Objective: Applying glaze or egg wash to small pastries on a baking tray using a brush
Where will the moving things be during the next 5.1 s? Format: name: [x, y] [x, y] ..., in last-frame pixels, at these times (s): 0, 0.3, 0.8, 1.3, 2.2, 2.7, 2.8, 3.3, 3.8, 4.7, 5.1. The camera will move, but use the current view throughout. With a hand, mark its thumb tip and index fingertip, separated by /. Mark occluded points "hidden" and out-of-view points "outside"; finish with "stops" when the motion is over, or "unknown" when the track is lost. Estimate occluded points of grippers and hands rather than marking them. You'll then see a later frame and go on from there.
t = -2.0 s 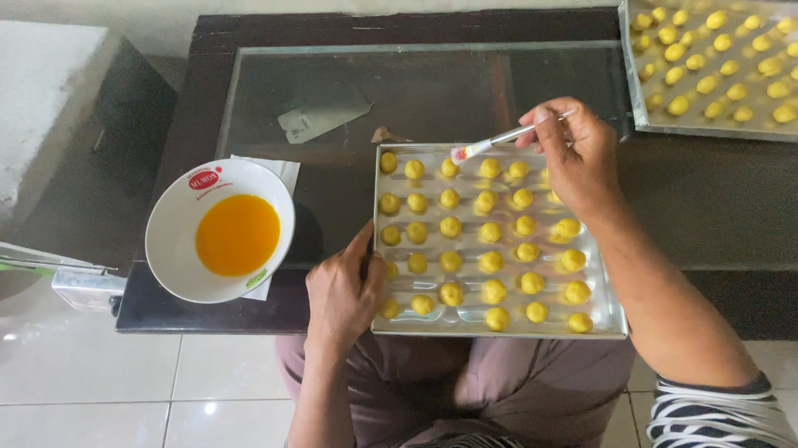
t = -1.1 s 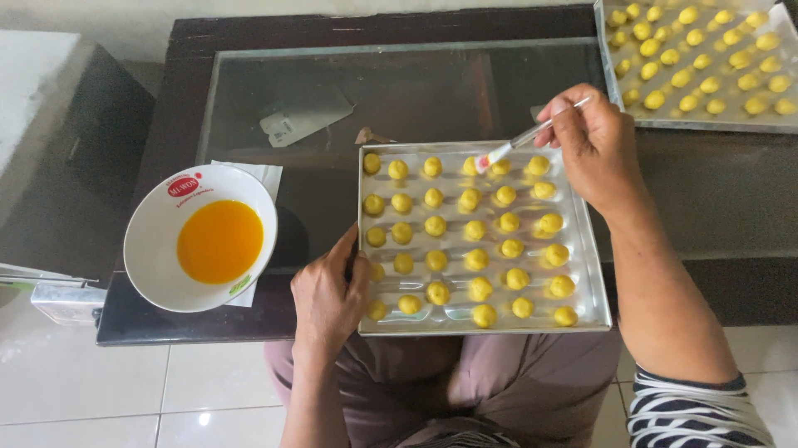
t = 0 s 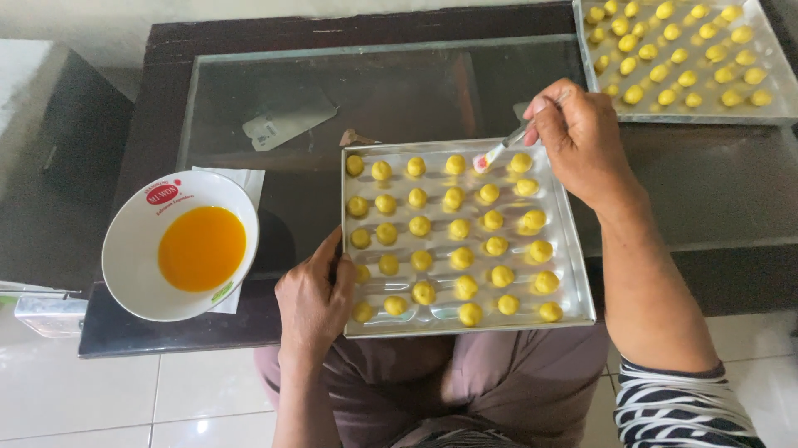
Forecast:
small pastry brush with clear handle: [514, 137] [525, 126] [551, 125] [554, 136] [545, 136] [554, 144] [557, 147] [570, 137] [553, 144] [558, 149] [519, 157]
right hand: [536, 106]/[532, 119] [552, 91]/[550, 105] [582, 82]/[580, 95] [581, 95]/[574, 107] [569, 102]/[565, 114] [577, 105]/[574, 116] [582, 112]/[578, 122] [595, 100]/[592, 111] [575, 112]/[572, 122] [578, 115]/[574, 126] [536, 125]/[535, 135]

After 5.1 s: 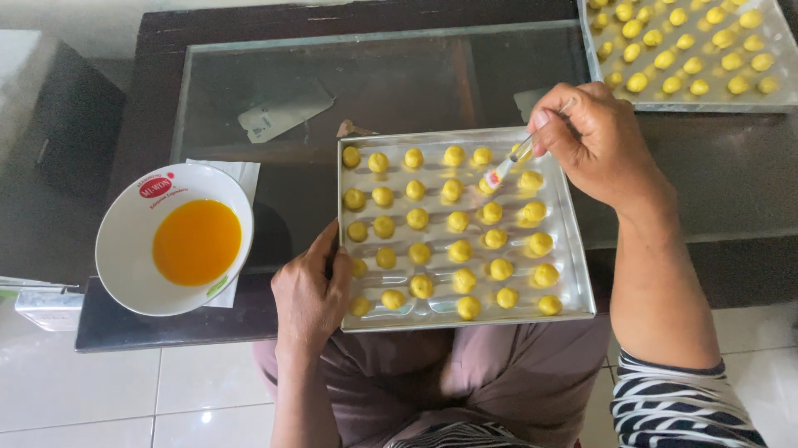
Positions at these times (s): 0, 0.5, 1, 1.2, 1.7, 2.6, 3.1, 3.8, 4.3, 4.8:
small pastry brush with clear handle: [521, 151] [518, 157] [517, 153] [518, 153] [488, 161] [491, 167] [496, 160] [454, 163] [455, 170] [447, 171]
right hand: [540, 117]/[538, 128] [533, 131]/[532, 135] [533, 126]/[530, 133] [530, 127]/[531, 130] [501, 143]/[500, 158] [499, 147]/[502, 159] [509, 134]/[511, 144] [475, 151]/[466, 158] [471, 156]/[463, 165] [462, 160]/[458, 170]

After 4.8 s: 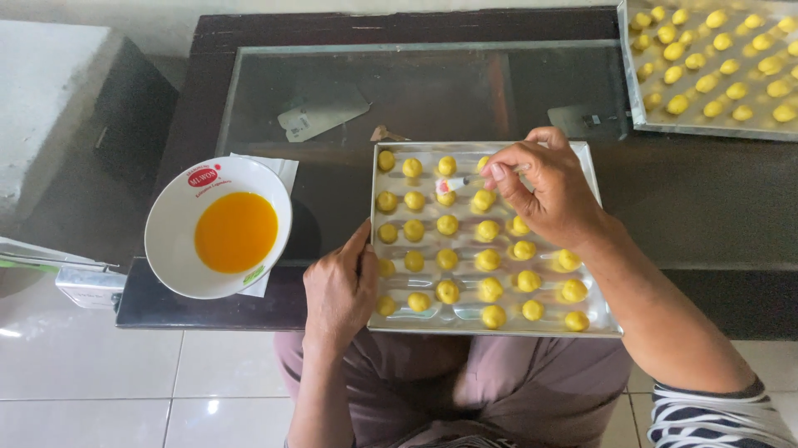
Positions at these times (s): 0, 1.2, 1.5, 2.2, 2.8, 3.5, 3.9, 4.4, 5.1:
small pastry brush with clear handle: [479, 178] [467, 178] [458, 180] [432, 179] [431, 183] [451, 200] [460, 193] [435, 215] [451, 205]
right hand: [495, 168]/[489, 178] [484, 165]/[477, 174] [478, 171]/[469, 178] [457, 174]/[443, 175] [455, 181]/[439, 180] [472, 187]/[462, 197] [481, 176]/[470, 189] [453, 201]/[441, 208] [472, 190]/[460, 202]

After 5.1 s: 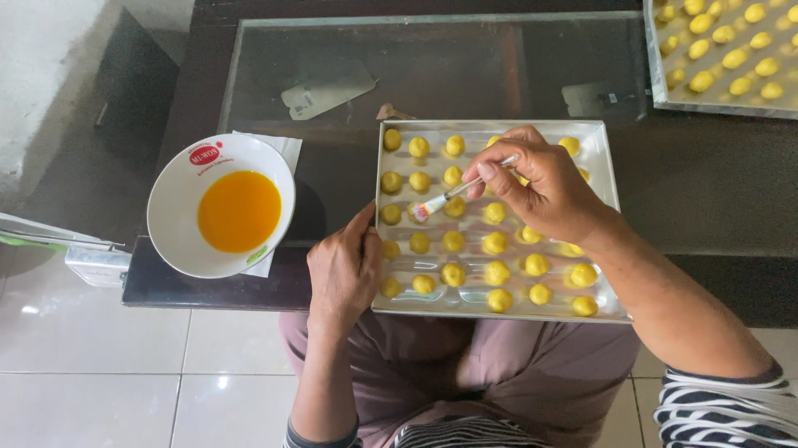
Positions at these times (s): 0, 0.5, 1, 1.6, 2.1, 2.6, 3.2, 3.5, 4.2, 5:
small pastry brush with clear handle: [461, 188] [497, 176] [505, 169] [532, 171] [538, 170] [567, 167] [562, 179] [606, 174] [619, 170] [620, 199]
right hand: [484, 172]/[471, 185] [515, 155]/[509, 173] [527, 144]/[517, 168] [552, 139]/[547, 148] [553, 144]/[550, 155] [581, 129]/[579, 140] [571, 144]/[569, 153] [619, 132]/[619, 141] [628, 130]/[628, 142] [636, 177]/[628, 177]

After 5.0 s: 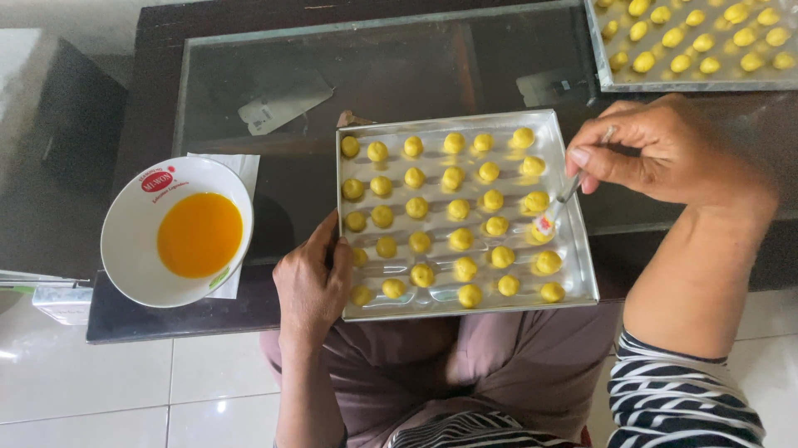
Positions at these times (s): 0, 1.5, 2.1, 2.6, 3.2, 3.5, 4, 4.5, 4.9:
small pastry brush with clear handle: [572, 187] [524, 196] [491, 211] [484, 197] [458, 202] [450, 219] [430, 221] [406, 231] [402, 242]
right hand: [584, 164]/[578, 164] [536, 186]/[528, 178] [500, 206]/[493, 198] [501, 190]/[495, 187] [471, 183]/[468, 201] [460, 200]/[462, 215] [440, 207]/[435, 219] [430, 223]/[416, 227] [425, 237]/[410, 242]

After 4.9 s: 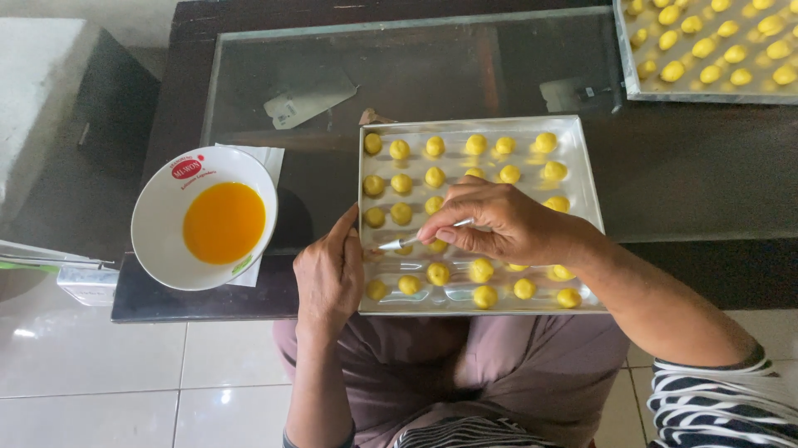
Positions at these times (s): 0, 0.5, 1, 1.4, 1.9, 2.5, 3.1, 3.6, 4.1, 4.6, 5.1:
small pastry brush with clear handle: [421, 238] [422, 261] [441, 255] [470, 235] [505, 228] [516, 221] [540, 216] [547, 215] [549, 251] [588, 216] [591, 226]
right hand: [444, 233]/[429, 238] [447, 256]/[433, 262] [459, 238]/[453, 250] [482, 211]/[480, 227] [520, 206]/[510, 213] [521, 208]/[515, 210] [546, 200]/[534, 198] [551, 202]/[542, 200] [557, 244]/[545, 238] [594, 196]/[584, 193] [601, 224]/[584, 204]

